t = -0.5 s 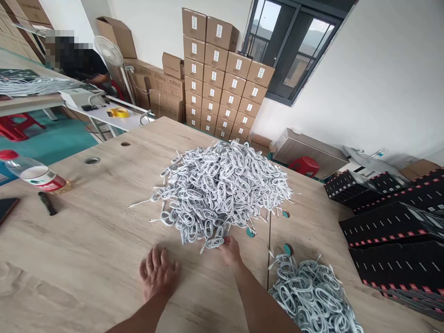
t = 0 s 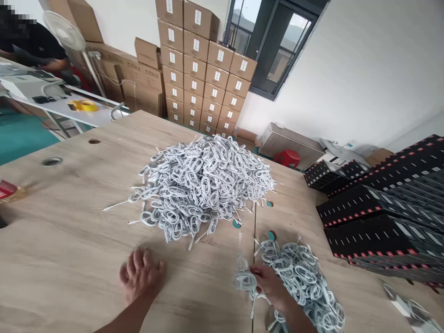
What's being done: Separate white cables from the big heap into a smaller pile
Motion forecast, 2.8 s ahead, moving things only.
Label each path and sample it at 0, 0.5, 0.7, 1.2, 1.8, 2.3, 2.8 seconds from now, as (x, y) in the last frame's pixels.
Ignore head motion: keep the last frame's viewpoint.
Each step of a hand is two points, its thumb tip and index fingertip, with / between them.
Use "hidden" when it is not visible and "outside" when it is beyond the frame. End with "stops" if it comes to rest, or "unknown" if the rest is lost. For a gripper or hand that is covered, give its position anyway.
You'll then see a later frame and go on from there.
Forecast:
handful of coiled white cables: hidden hidden hidden (201, 227) (262, 283) hidden hidden

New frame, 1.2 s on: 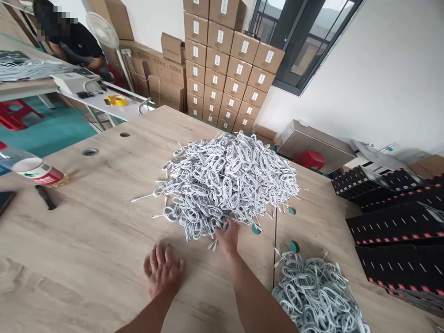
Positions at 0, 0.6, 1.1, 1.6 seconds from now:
handful of coiled white cables: (219, 227) (285, 297) hidden hidden
right hand: (218, 229)/(226, 219) (282, 287)/(275, 276) (224, 224)/(217, 211) unknown

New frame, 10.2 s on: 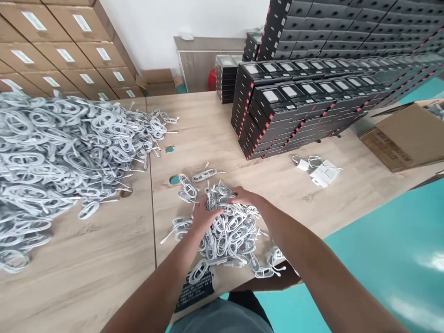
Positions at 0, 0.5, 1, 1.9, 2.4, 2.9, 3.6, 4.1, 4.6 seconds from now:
small pile of white cables: (228, 231) (260, 242) (280, 257) (273, 274) (273, 274) (273, 274) hidden hidden hidden
small bunch of white cable coils: hidden hidden hidden (289, 234) (287, 243) hidden hidden hidden hidden
loose cluster of white cable coils: (182, 228) (182, 228) (182, 228) (182, 228) (218, 247) (224, 256) (224, 256) (256, 260) (288, 255)
pair of white cable coils: (187, 189) (187, 189) (187, 189) (187, 189) (187, 189) (187, 189) (188, 207) (247, 239) hidden
right hand: (225, 203)/(226, 199) (265, 216)/(263, 212) (298, 242)/(294, 231) (312, 260)/(305, 254) (280, 236)/(278, 225) (284, 242)/(279, 235) (191, 206)/(186, 199) (256, 236)/(252, 236) (301, 265)/(294, 259)

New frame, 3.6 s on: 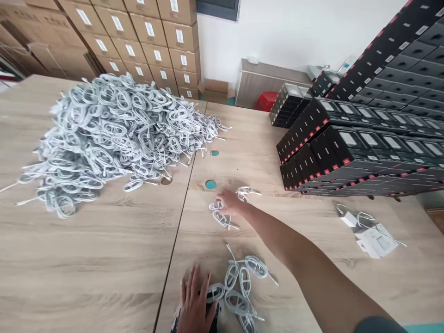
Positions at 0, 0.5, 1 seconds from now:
loose cluster of white cable coils: (241, 285) (277, 308) (317, 322)
pair of white cable coils: (221, 213) (272, 277) hidden
left hand: (208, 295)/(210, 271) (258, 315)/(272, 287) outside
right hand: (220, 212)/(217, 202) (280, 277)/(274, 274) outside/(322, 330)

